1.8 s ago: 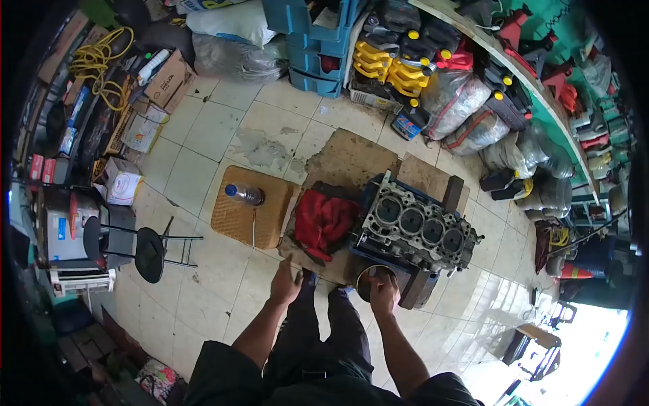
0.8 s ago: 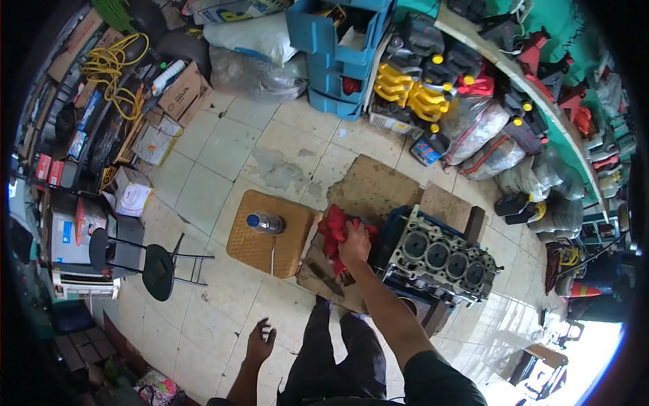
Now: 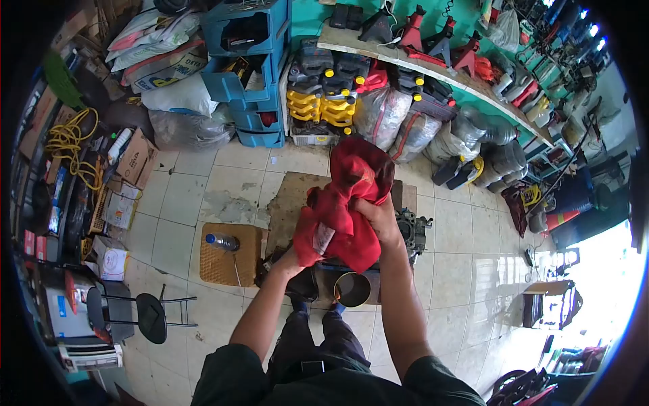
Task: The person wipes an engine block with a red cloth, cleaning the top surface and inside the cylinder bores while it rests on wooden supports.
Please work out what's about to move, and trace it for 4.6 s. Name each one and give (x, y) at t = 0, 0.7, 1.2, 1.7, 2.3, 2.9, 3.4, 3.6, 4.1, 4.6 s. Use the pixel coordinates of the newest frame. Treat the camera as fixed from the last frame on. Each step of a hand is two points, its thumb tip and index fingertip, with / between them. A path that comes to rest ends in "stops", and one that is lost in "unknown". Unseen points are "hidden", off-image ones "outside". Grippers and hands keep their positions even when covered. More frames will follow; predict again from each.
red cloth: (343, 208) (320, 248) (398, 212) (392, 219) (376, 213) (353, 207) (379, 220) (400, 221) (380, 224) (402, 236)
left hand: (318, 235)/(320, 218) (311, 225)/(305, 219) (335, 236)/(317, 218) (333, 254)/(321, 227) (329, 254)/(329, 238) (324, 230)/(322, 235) (316, 229)/(319, 238) (315, 232)/(318, 241) (313, 232)/(316, 240) (313, 229)/(314, 237)
right hand: (353, 200)/(355, 176) (332, 235)/(323, 232) (395, 212)/(406, 193) (387, 219)/(398, 200) (366, 210)/(378, 200) (340, 212)/(348, 196) (371, 216)/(377, 203) (395, 211)/(405, 200) (371, 223)/(379, 209) (401, 227)/(414, 218)

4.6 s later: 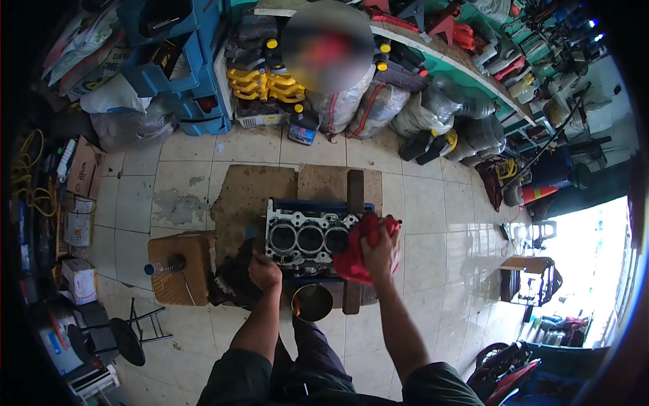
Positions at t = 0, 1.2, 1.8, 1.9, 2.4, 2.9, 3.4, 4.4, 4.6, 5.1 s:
red cloth: (363, 247) (363, 227) (363, 239) (362, 234) (357, 259) (369, 256) (400, 261) (386, 228) (383, 228) (290, 253)
left hand: (255, 248)/(259, 252) (256, 250)/(260, 252) (257, 250)/(258, 252) (256, 251)/(256, 252) (257, 251)/(257, 254) (256, 250)/(257, 251) (258, 249)/(258, 248) (258, 249)/(258, 250) (259, 249)/(260, 250) (277, 279)/(269, 259)
right hand: (361, 239)/(378, 226) (377, 196)/(393, 195) (365, 226)/(380, 211) (364, 221)/(379, 205) (370, 259)/(387, 246) (375, 258)/(391, 243) (413, 256)/(429, 253) (369, 243)/(389, 220) (368, 244)/(388, 223) (298, 277)/(290, 244)

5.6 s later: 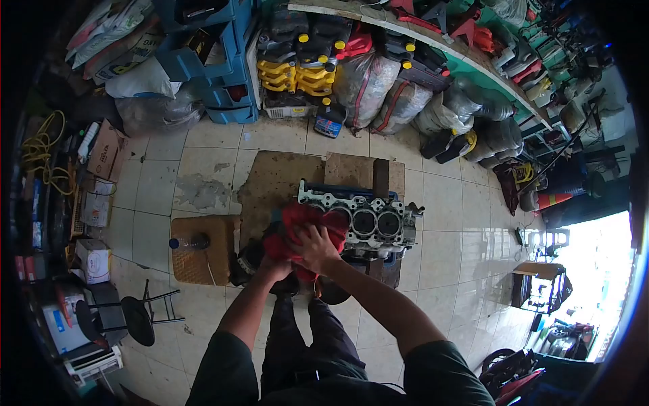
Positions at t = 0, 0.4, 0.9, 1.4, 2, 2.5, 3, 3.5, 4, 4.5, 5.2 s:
red cloth: (306, 235) (339, 238) (410, 235) (308, 240) (404, 251) (309, 241) (392, 254) (304, 236) (364, 251) (391, 256) (351, 242)
left hand: (295, 269)/(296, 246) (298, 260)/(290, 244) (300, 258)/(289, 248) (289, 267)/(288, 260) (301, 257)/(293, 248) (296, 264)/(290, 260) (299, 259)/(292, 241) (298, 261)/(296, 246) (300, 260)/(290, 239) (300, 257)/(292, 240) (299, 259)/(292, 247)
right hand: (292, 265)/(283, 241) (329, 242)/(331, 223) (399, 239)/(414, 220) (293, 246)/(297, 228) (407, 242)/(425, 230) (292, 248)/(290, 225) (394, 252)/(403, 233) (295, 256)/(296, 233) (365, 261)/(364, 247) (382, 262)/(397, 247) (354, 258)/(344, 249)

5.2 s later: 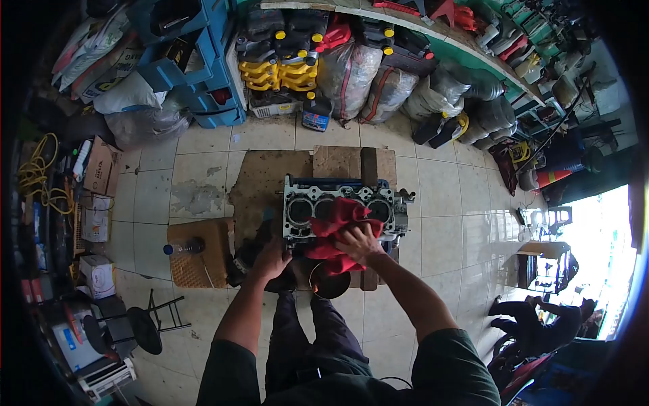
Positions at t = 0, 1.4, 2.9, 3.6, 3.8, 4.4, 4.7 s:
red cloth: (341, 233) (299, 223) (313, 228) (371, 242) (400, 245) (372, 255) (355, 260)
right hand: (346, 250)/(334, 242) (282, 245)/(276, 226) (310, 243)/(298, 226) (374, 245)/(362, 233) (404, 246)/(399, 233) (377, 246)/(394, 250) (355, 251)/(378, 250)

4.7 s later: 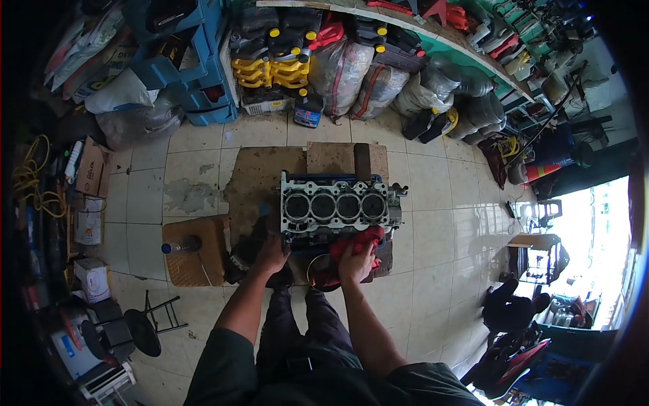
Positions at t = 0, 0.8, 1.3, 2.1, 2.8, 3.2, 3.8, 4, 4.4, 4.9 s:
red cloth: (352, 253) (308, 254) (298, 232) (286, 254) (282, 234) (287, 244) (350, 208) (341, 201) (340, 205) (323, 203)
left hand: (288, 248)/(280, 232) (290, 247)/(278, 235) (290, 252)/(281, 236) (279, 247)/(274, 242) (278, 252)/(277, 241) (276, 256)/(277, 249) (299, 225)/(281, 205) (295, 223)/(280, 211) (289, 223)/(280, 219) (288, 222)/(279, 219)
right hand: (352, 244)/(373, 242) (302, 254)/(326, 244) (298, 226)/(308, 210) (284, 239)/(288, 228) (272, 241)/(278, 225) (289, 232)/(294, 221) (329, 207)/(322, 198) (319, 223)/(320, 209) (322, 214)/(317, 199) (294, 207)/(292, 197)

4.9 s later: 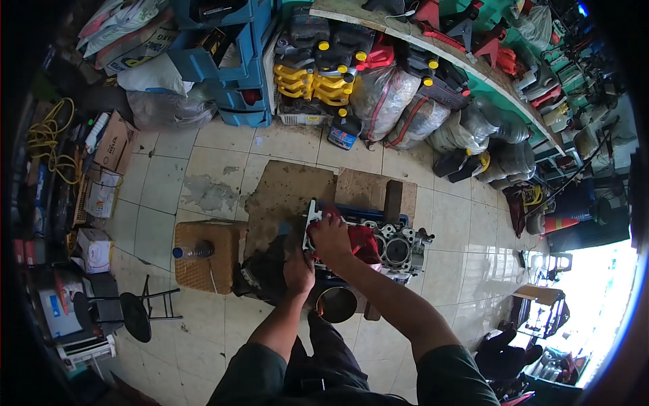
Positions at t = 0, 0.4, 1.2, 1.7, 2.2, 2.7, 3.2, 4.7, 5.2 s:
red cloth: (349, 242) (351, 249) (347, 248) (351, 243) (344, 241) (345, 237) (346, 239) (347, 240) (314, 240)
left hand: (309, 253)/(301, 247) (310, 253)/(300, 244) (310, 254)/(300, 241) (310, 251)/(299, 238) (308, 253)/(299, 240) (309, 254)/(300, 240) (309, 252)/(301, 239) (307, 253)/(300, 245) (308, 275)/(296, 251)
right hand: (319, 240)/(318, 229) (321, 242)/(324, 234) (314, 248)/(317, 240) (323, 239)/(326, 233) (320, 237)/(319, 225) (324, 226)/(322, 215) (322, 237)/(322, 221) (324, 236)/(328, 220) (298, 249)/(303, 234)

